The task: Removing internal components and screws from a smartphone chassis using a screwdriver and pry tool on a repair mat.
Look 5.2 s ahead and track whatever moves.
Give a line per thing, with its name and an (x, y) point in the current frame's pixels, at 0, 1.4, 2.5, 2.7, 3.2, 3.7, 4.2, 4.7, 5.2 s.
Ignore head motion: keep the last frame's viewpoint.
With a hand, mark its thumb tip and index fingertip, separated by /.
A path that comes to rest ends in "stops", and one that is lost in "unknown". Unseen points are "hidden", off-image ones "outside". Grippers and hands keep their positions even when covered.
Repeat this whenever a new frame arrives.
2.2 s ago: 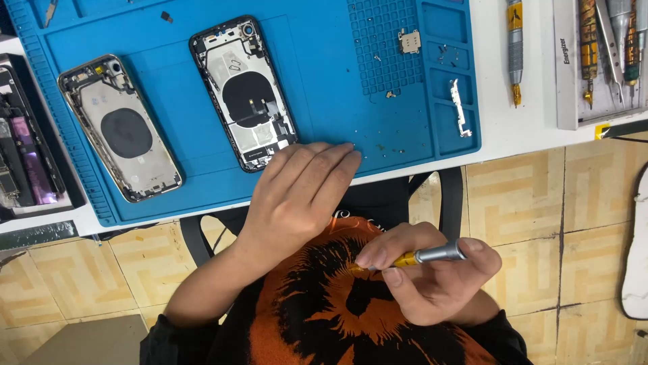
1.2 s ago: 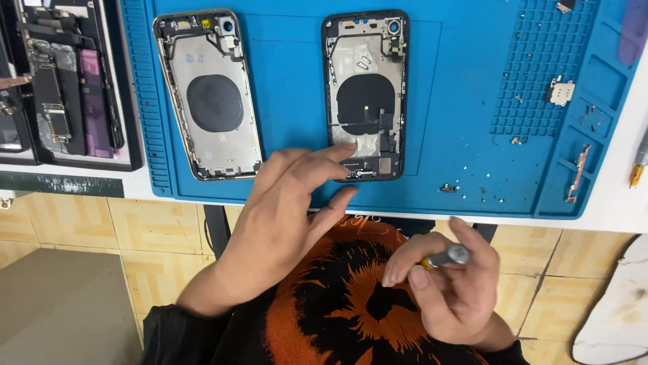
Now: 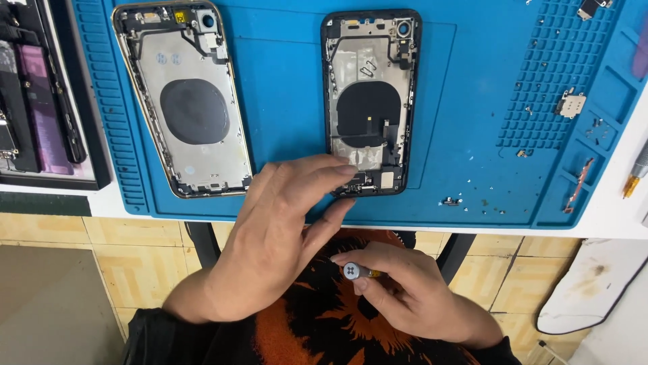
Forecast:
silver screwdriver with yellow band: (359, 272) hidden outside stops
orange patterned screwdriver: hidden outside (290, 339) (298, 341) (328, 311) (352, 287) (332, 308) (310, 331) (316, 326)
left hand: (352, 205)/(345, 171) (367, 262)/(359, 245) (310, 225)/(267, 208) (310, 228)/(267, 212) (323, 225)/(279, 214) (325, 253)/(277, 230) (330, 243)/(283, 218) (314, 240)/(271, 219) (286, 251)/(273, 242)
right hand: (358, 279)/(341, 254) outside (306, 255)/(352, 313) (303, 255)/(355, 324) (312, 226)/(319, 272) (309, 307)/(330, 352) (338, 255)/(351, 302) (305, 296)/(328, 343) (318, 259)/(355, 332)

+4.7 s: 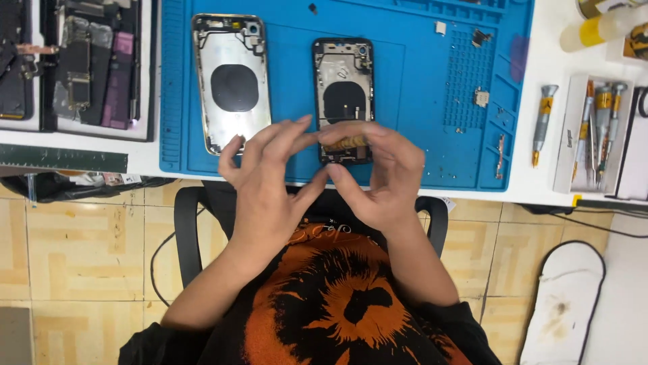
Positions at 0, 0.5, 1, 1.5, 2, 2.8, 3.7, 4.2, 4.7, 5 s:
orange patterned screwdriver: (346, 142) (354, 133) (392, 129) (473, 327) (482, 333) (362, 126) (337, 146) (330, 174) (343, 159) (351, 151)
left hand: (326, 166)/(305, 126) (312, 155)/(307, 138) (336, 145)/(333, 143) (456, 136)/(460, 139) (465, 131)/(466, 137) (312, 152)/(308, 124) (395, 331)/(412, 314) unknown
right hand: (332, 163)/(361, 124) (338, 145)/(375, 117) (364, 145)/(432, 110) (550, 347)/(452, 302) (542, 356)/(466, 315) (340, 136)/(383, 113) (329, 153)/(343, 132) (330, 185)/(346, 169) (325, 176)/(367, 145) (333, 163)/(369, 136)

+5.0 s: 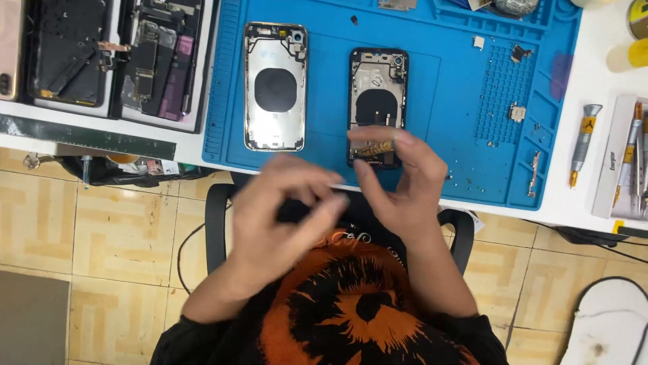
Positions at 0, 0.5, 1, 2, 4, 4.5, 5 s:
orange patterned screwdriver: (378, 148) (388, 142) (402, 140) (495, 322) hidden hidden hidden
left hand: (342, 199)/(333, 182) (343, 164)/(337, 146) (351, 153)/(349, 148) (502, 150)/(501, 156) (374, 154)/(366, 144) (370, 157)/(365, 138) (363, 151)/(365, 136)
right hand: (359, 160)/(395, 132) (366, 152)/(407, 120) (376, 147)/(436, 116) (597, 360)/(497, 292) unknown

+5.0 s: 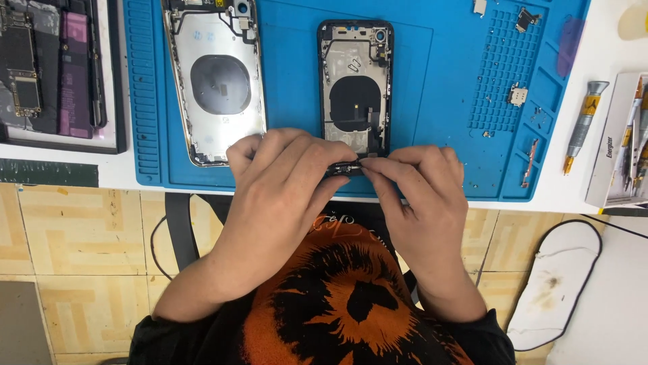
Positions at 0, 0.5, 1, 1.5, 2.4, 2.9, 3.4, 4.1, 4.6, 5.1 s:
black and silver speaker module: hidden hidden hidden (367, 159) (368, 162) (410, 196) (459, 236) (524, 255) (534, 183) (527, 181)
left hand: (347, 175)/(348, 158) (339, 173)/(337, 151) (332, 169)/(328, 152) (327, 169)/(327, 149) (341, 176)/(337, 154) (352, 180)/(353, 151) (357, 194)/(374, 182) (450, 345)/(466, 310) (392, 337)/(395, 328) (349, 166)/(350, 130)
right hand: (368, 165)/(368, 161) (364, 168)/(358, 162) (358, 163)/(353, 163) (368, 163)/(364, 148) (368, 176)/(367, 169) (400, 202)/(405, 198) (478, 256)/(470, 248) (576, 281)/(589, 259) (548, 183)/(577, 174) (373, 158)/(375, 147)

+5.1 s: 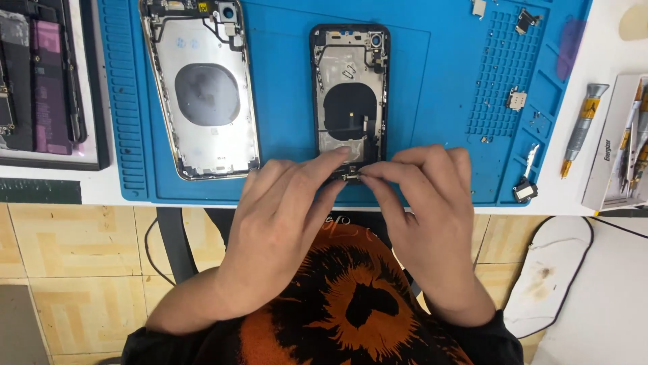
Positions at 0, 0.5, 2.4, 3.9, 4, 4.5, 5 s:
black smartphone chassis: (349, 101) (351, 101) (342, 107) (342, 107) (342, 107) (342, 107) (333, 103)
left hand: (342, 188)/(341, 154) (336, 179)/(333, 150) (353, 254)/(329, 261) (346, 195)/(316, 175) (345, 194)/(316, 175) (363, 198)/(324, 169) (404, 191)/(370, 188)
right hand: (367, 178)/(369, 167) (358, 170)/(358, 167) (393, 209)/(410, 211) (377, 224)/(372, 217) (385, 228)/(377, 220) (503, 283)/(476, 256) outside

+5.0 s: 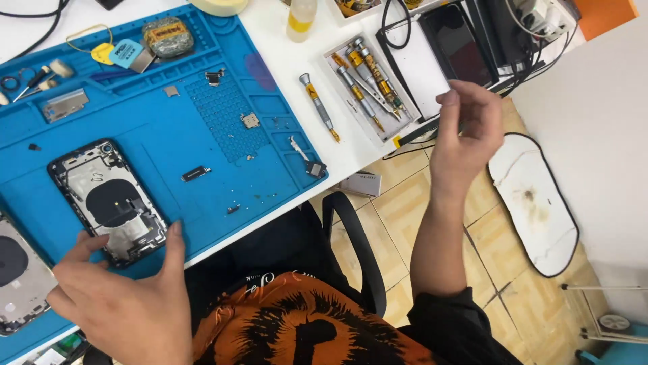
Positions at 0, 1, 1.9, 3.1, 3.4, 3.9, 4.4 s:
black smartphone chassis: (109, 203) (27, 364) (184, 320) (177, 332) (149, 337) (137, 322) (135, 311)
thin metal pry tool: hidden hidden hidden (220, 305) (113, 342) (72, 328) (76, 326)
left hand: (176, 231)/(106, 250) outside (33, 348)/(102, 298) outside/(66, 319) outside/(33, 320) outside/(30, 295) outside/(38, 290)
right hand: (454, 91)/(454, 86) (358, 71)/(366, 61) unknown

